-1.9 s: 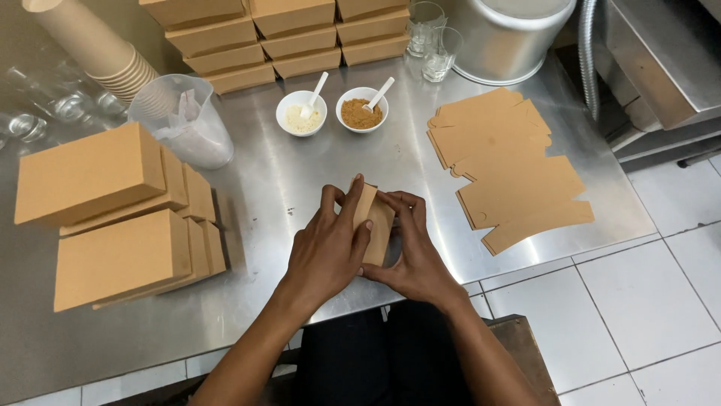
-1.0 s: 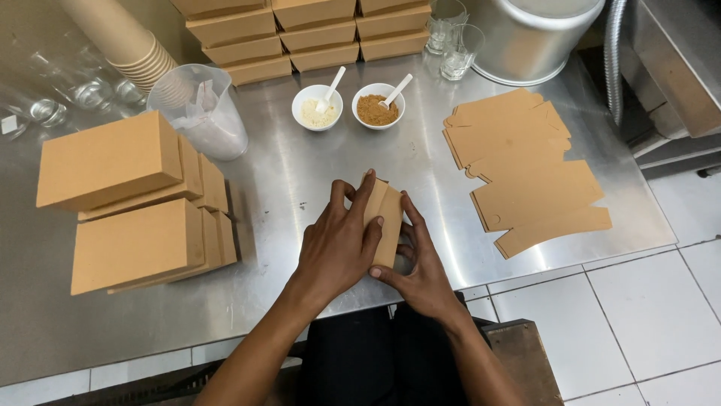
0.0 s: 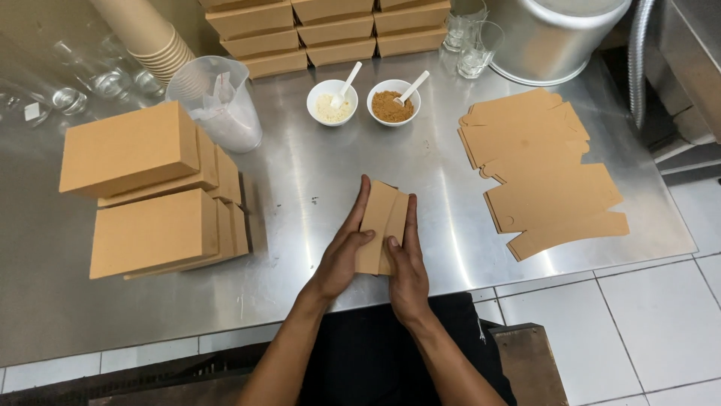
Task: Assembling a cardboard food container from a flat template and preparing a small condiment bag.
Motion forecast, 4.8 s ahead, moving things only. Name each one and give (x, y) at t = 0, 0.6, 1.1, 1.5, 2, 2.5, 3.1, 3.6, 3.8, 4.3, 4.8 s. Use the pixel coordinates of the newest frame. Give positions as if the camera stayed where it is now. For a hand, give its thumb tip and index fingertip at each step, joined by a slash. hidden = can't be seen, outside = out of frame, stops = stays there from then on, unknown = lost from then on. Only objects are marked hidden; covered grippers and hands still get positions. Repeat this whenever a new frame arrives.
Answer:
folded brown cardboard food box: (380, 226) (359, 214) (368, 223) (370, 226) (363, 239) (339, 210) (336, 232) (161, 226) (114, 225) (116, 227) (141, 212)
left hand: (373, 237)/(366, 180) (382, 243)/(413, 205) (329, 226)/(321, 194) (358, 243)/(350, 207) (360, 274)/(338, 220) (339, 265)/(319, 239) (318, 255)/(277, 214) (106, 257)/(93, 229) (59, 249)/(55, 226) (131, 247)/(34, 243) (204, 222)/(105, 242)
right hand: (390, 235)/(413, 197) (401, 232)/(399, 209) (437, 214)/(431, 199) (388, 227)/(385, 195) (399, 268)/(399, 224) (376, 240)/(381, 196) (400, 269)/(393, 199) (403, 252)/(396, 221) stops

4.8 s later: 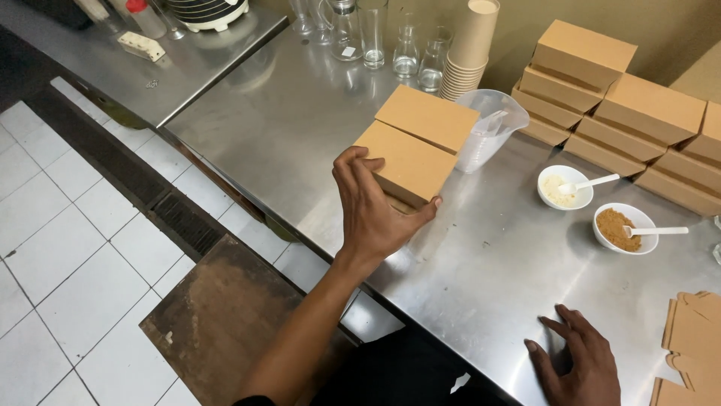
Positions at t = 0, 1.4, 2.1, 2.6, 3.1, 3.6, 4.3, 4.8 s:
folded brown cardboard food box: (403, 165) (378, 162) stops
flat die-cut cardboard box template: (696, 354) (696, 354) (696, 354) (696, 354) (696, 354) outside outside outside
left hand: (439, 202)/(380, 168) (478, 302)/(477, 247) (481, 303)/(477, 252) (491, 306)/(490, 254) (481, 295)/(480, 248) (483, 296)/(483, 248) (485, 296)/(486, 250) (490, 319)/(491, 261)
right hand: (530, 346)/(545, 319) (527, 336)/(546, 305) (623, 402)/(698, 376) outside outside outside outside outside

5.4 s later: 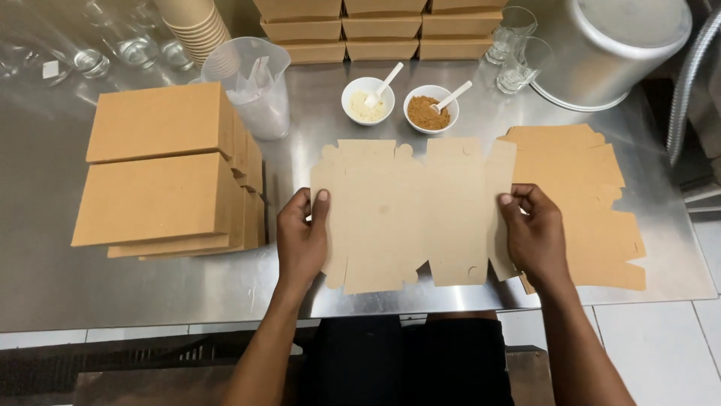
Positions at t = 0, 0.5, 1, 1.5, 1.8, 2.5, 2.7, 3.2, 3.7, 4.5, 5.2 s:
flat die-cut cardboard box template: (412, 214) (406, 218) (406, 217) (402, 217) (401, 216) (394, 216) (393, 217) (393, 219) (394, 218) (402, 219) (402, 219)
left hand: (315, 195)/(324, 208) (333, 198)/(318, 192) (355, 199)/(344, 177) (447, 220)/(444, 178) (447, 220)/(443, 179) (441, 211)/(443, 175) (439, 213)/(442, 176) (441, 214)/(444, 180) (441, 215)/(442, 178) (445, 218)/(457, 190) (345, 204)/(408, 184)
right hand: (509, 196)/(506, 193) (477, 207)/(481, 192) (477, 209)/(479, 194) (484, 208)/(494, 187) (469, 218)/(487, 192) (423, 271)/(437, 225) (424, 292)/(438, 243) (432, 260)/(447, 216) (429, 215)/(444, 180) (486, 270)/(473, 254) (358, 264)/(348, 256)

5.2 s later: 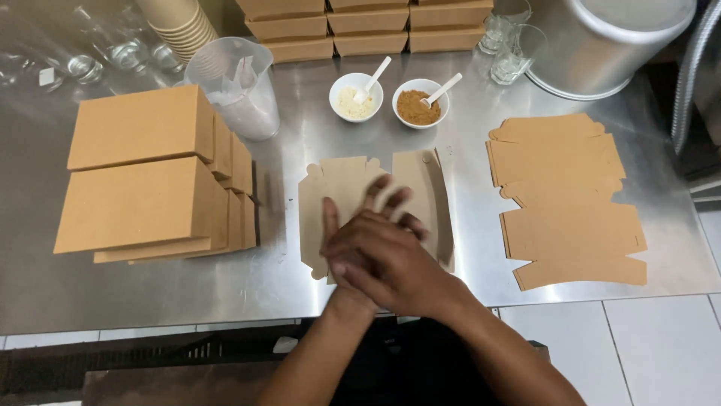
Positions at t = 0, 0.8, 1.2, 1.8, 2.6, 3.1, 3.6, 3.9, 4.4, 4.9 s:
flat die-cut cardboard box template: (381, 214) (384, 213) (371, 213) (361, 217) (362, 219) (361, 220) (361, 220) (362, 219) (388, 216) (394, 218)
left hand: (321, 203)/(383, 178) (393, 234)/(386, 187) (379, 237)/(388, 183) (358, 201)/(333, 153) (361, 206)/(361, 182) (356, 208)/(360, 182) (355, 206)/(359, 181) (355, 200)/(360, 170) (454, 205)/(428, 154) (363, 231)/(341, 202)
right hand: (328, 265)/(319, 258) (458, 211)/(459, 210) (435, 224)/(394, 189) (380, 262)/(386, 210) (377, 238)/(388, 192) (368, 224)/(382, 180) (385, 307)/(390, 248) (390, 305)/(392, 252) (510, 265)/(476, 232) (491, 261)/(494, 229)

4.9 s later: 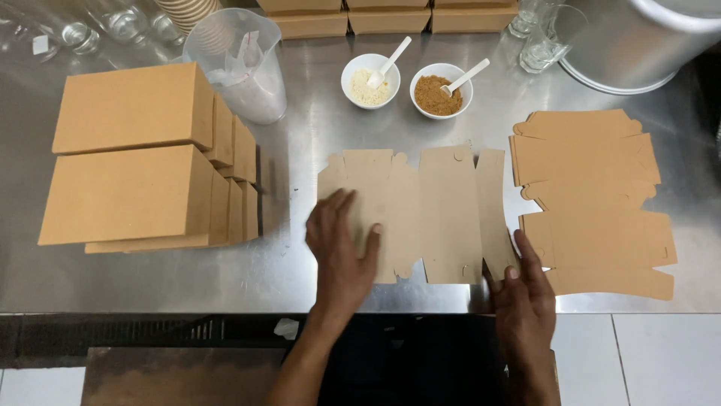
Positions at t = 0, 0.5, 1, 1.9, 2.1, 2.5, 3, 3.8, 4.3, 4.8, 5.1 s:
flat die-cut cardboard box template: (410, 215) (412, 214) (403, 211) (411, 209) (413, 210) (413, 210) (414, 209) (411, 214) (439, 213) (428, 217) (414, 213)
left hand: (377, 227)/(355, 194) (337, 234)/(319, 225) (320, 233)/(313, 211) (435, 265)/(421, 217) (446, 276)/(420, 221) (419, 293)/(395, 232) (415, 254)/(384, 203) (418, 287)/(390, 221) (351, 266)/(353, 251) (321, 250)/(325, 269) (313, 245)/(330, 234)
right hand: (512, 268)/(517, 233) (401, 232)/(403, 192) (384, 229)/(390, 188) (406, 228)/(400, 199) (444, 199)/(445, 165) (420, 215)/(438, 163) (418, 215)/(410, 180) (425, 217)/(413, 184) (454, 216)/(456, 172) (428, 240)/(423, 169) (372, 249)/(370, 201)

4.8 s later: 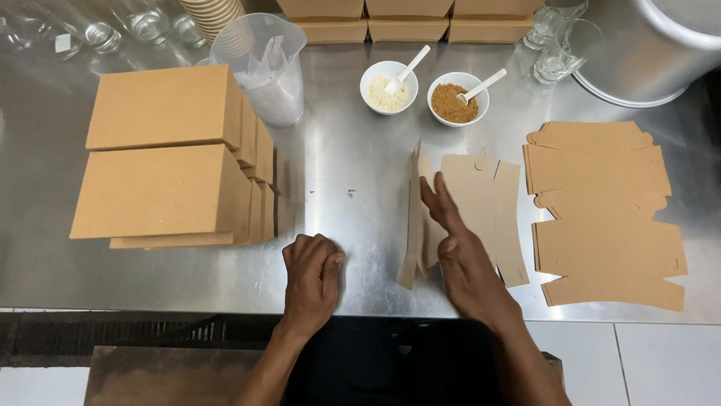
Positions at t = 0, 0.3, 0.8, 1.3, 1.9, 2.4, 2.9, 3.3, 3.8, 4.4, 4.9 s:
flat die-cut cardboard box template: (448, 221) (430, 217) (434, 218) (436, 219) (438, 221) (436, 220) (436, 219) (430, 219) (412, 227) (389, 250) (395, 250)
left hand: (337, 252)/(339, 271) (330, 247)/(345, 237) (365, 262)/(353, 244) (388, 280)/(383, 246) (392, 283)/(380, 229) (399, 216)/(381, 173) (410, 211)/(373, 155) (341, 206)/(339, 170) (383, 202)/(369, 173) (423, 203)/(424, 196) (428, 200)/(427, 164)
right hand: (451, 243)/(442, 174) (389, 252)/(386, 205) (382, 256)/(380, 212) (396, 245)/(390, 209) (383, 249)/(390, 205) (382, 249)/(389, 209) (435, 240)/(429, 234) (510, 196)/(509, 202) (475, 243)/(498, 198) (472, 229)/(471, 201) (449, 220)/(451, 190)

